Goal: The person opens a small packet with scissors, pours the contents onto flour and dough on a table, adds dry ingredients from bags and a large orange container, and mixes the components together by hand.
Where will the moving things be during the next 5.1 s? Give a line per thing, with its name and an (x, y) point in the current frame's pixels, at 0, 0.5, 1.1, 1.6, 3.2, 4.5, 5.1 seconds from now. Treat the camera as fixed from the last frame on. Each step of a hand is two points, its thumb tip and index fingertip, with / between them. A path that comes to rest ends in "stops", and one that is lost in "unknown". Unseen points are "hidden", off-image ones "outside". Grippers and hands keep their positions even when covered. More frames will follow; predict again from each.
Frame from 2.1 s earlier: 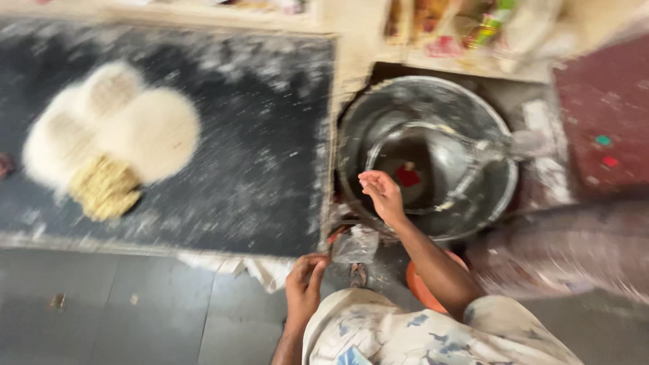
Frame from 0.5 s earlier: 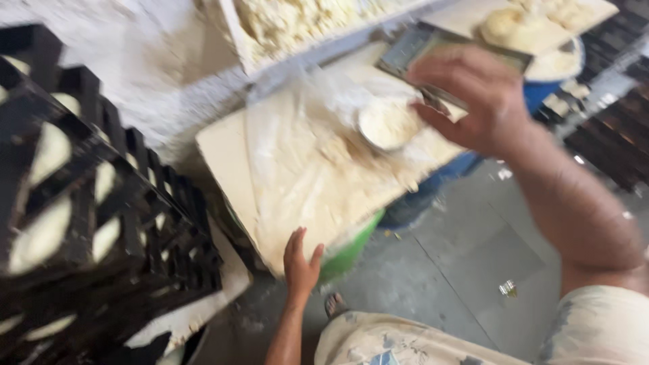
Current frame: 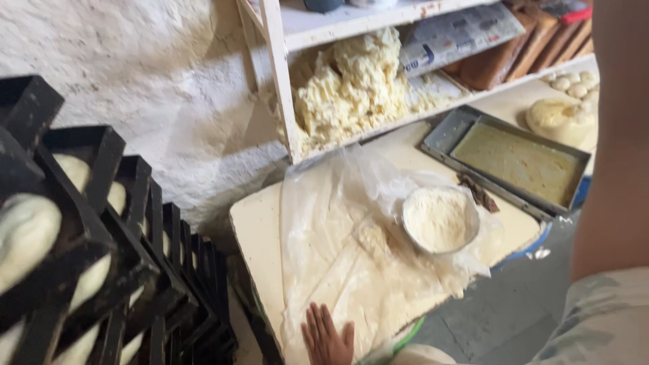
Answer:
clear plastic bag of cashews: hidden hidden hidden hidden (401, 291) (380, 328) (378, 328)
handful of cashew pieces: hidden hidden hidden hidden hidden (388, 289) outside
left hand: (350, 322)/(320, 306) (353, 311)/(318, 297) (353, 325)/(323, 309) (326, 318)/(291, 300) (388, 328)/(396, 284) outside outside

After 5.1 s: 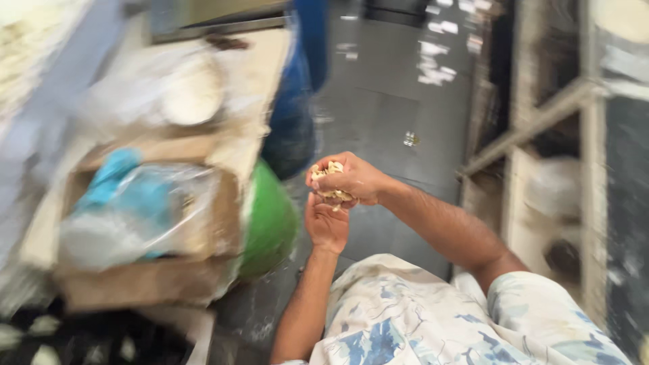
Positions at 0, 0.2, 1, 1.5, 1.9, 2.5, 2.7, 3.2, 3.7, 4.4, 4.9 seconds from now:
handful of cashew pieces: (330, 180) (432, 197) outside outside outside outside outside outside hidden hidden hidden
left hand: (309, 195)/(323, 177) (408, 186)/(430, 175) (602, 280)/(619, 298) (588, 285)/(600, 299) (575, 294)/(581, 307) (455, 209)/(461, 211) (437, 212)/(443, 213) (364, 229)/(371, 229) (307, 270)/(315, 270) (325, 286)/(328, 284) (331, 264)/(333, 262)
right hand: (315, 185)/(311, 184) (439, 190)/(432, 189) outside outside outside outside outside outside unknown

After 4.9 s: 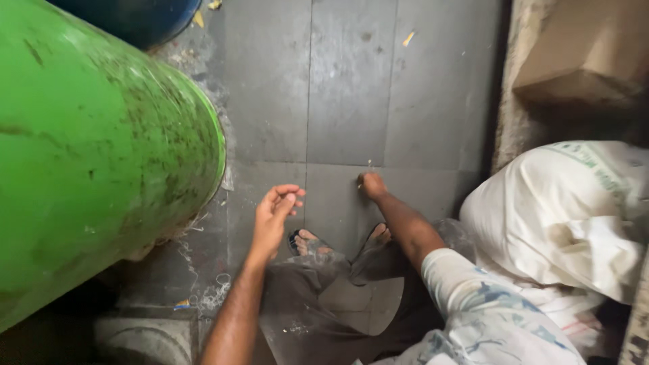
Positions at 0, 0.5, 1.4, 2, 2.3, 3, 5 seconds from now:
left hand: (290, 199)/(294, 192) (283, 185)/(288, 179) (332, 361)/(345, 340) unknown
right hand: (358, 185)/(357, 180) (358, 187)/(356, 186) outside unknown

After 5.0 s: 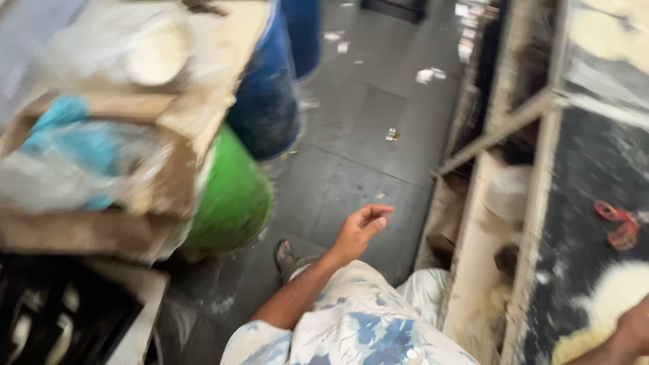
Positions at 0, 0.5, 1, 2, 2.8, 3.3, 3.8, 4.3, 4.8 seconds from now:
clear plastic bag of cashews: (137, 172) (137, 172) (131, 169) hidden (126, 156) hidden hidden hidden hidden
clear plastic bag for raisins: (41, 185) (41, 185) (41, 185) (100, 98) (360, 208) (477, 320) outside outside outside
handful of raisins: hidden hidden hidden hidden (335, 219) (454, 299) (523, 320) (599, 342) outside
left hand: (383, 221)/(389, 209) (106, 159)/(35, 146) (33, 175)/(19, 166) outside (311, 184)/(345, 191) (489, 287)/(494, 298) outside outside outside

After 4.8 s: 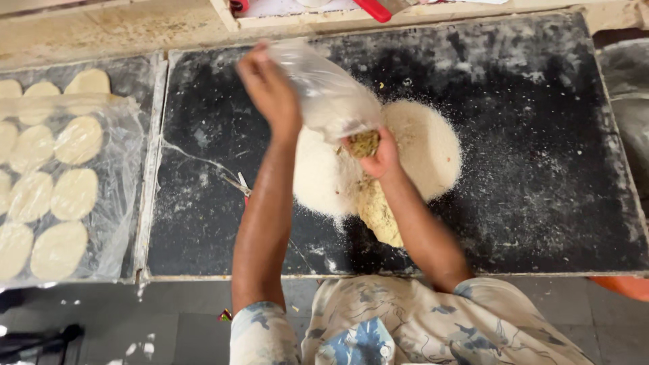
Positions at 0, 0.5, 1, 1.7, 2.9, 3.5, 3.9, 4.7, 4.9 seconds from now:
clear plastic bag for raisins: (322, 91) (261, 99) (263, 103) (350, 125) (473, 271) outside (524, 242) stops
handful of raisins: (362, 143) (374, 120) (369, 164) stops
left hand: (262, 61)/(265, 57) (197, 95)/(203, 93) (196, 95)/(203, 88) (313, 132)/(322, 131) (359, 258)/(362, 251) (467, 288)/(468, 281) (548, 301)/(549, 294) outside outside
right hand: (375, 122)/(360, 123) (369, 116)/(368, 106) (394, 120)/(391, 103) (388, 159)/(392, 136) (492, 297)/(494, 278) outside outside outside outside

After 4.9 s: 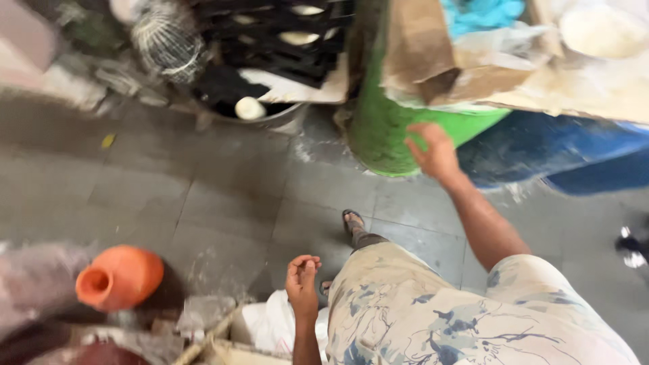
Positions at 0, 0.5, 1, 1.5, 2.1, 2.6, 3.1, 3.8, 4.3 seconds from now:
clear plastic bag of cashews: (492, 49) (498, 41) (473, 72) (489, 42) (503, 33) stops
left hand: (309, 264)/(309, 259) (363, 170)/(363, 167) (382, 122)/(383, 123) (379, 84)/(382, 86) (437, 136)/(439, 141) (446, 184)/(444, 187) (450, 185)/(448, 189) (428, 92)/(430, 97) (435, 62)/(439, 66)
right hand: (408, 142)/(411, 129) (519, 50)/(521, 45) (453, 84)/(448, 85) (494, 45)/(491, 42) (511, 323)/(512, 318) unknown

